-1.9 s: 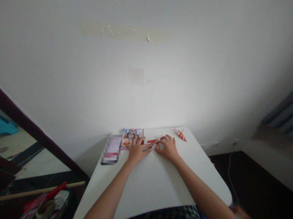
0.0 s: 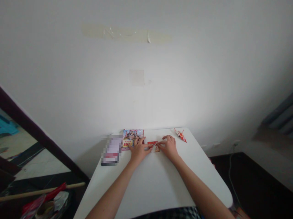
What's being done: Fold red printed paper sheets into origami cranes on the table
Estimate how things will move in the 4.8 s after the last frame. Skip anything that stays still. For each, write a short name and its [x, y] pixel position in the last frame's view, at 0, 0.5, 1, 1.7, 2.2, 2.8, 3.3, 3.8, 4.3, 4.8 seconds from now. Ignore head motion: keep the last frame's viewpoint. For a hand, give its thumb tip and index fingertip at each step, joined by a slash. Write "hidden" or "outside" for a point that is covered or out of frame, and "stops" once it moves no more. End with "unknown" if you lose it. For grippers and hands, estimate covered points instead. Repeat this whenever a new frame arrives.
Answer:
right hand: [158, 145]/[157, 144] [158, 145]/[157, 142] [156, 152]/[154, 146] [155, 155]/[153, 146] [158, 146]/[155, 143] [161, 144]/[160, 138] [160, 146]/[158, 143] [159, 147]/[157, 145] [158, 148]/[156, 145] [165, 148]/[159, 146]

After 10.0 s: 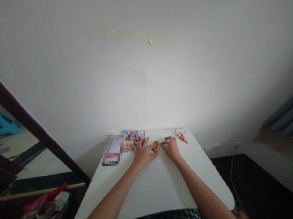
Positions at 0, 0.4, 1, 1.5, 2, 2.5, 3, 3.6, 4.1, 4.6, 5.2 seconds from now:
right hand: [163, 144]/[161, 144] [163, 145]/[161, 144] [162, 144]/[161, 143] [162, 144]/[161, 144] [160, 147]/[161, 144] [160, 150]/[161, 144] [159, 151]/[161, 144] [158, 152]/[160, 144] [158, 155]/[160, 144] [160, 147]/[161, 144] [158, 152]/[160, 144]

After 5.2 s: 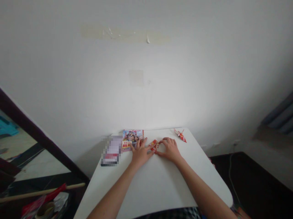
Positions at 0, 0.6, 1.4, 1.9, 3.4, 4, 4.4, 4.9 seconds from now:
left hand: [154, 151]/[155, 145] [154, 152]/[154, 144] [154, 152]/[154, 145] [154, 152]/[154, 145] [150, 151]/[151, 145] [151, 149]/[150, 149] [151, 149]/[152, 144] [152, 148]/[152, 146]
right hand: [157, 152]/[159, 143] [160, 148]/[159, 146] [160, 144]/[158, 144] [160, 143]/[158, 142] [157, 148]/[154, 145] [155, 151]/[155, 150] [156, 149]/[155, 149] [157, 148]/[158, 149]

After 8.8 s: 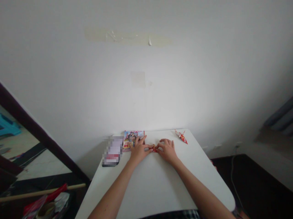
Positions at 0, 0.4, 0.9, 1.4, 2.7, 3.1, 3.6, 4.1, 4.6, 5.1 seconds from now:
left hand: [152, 150]/[153, 147] [152, 149]/[152, 147] [152, 150]/[152, 147] [151, 150]/[152, 147] [150, 148]/[152, 147] [151, 147]/[151, 146] [152, 148]/[152, 148] [155, 154]/[152, 148] [156, 156]/[152, 146] [153, 152]/[151, 147]

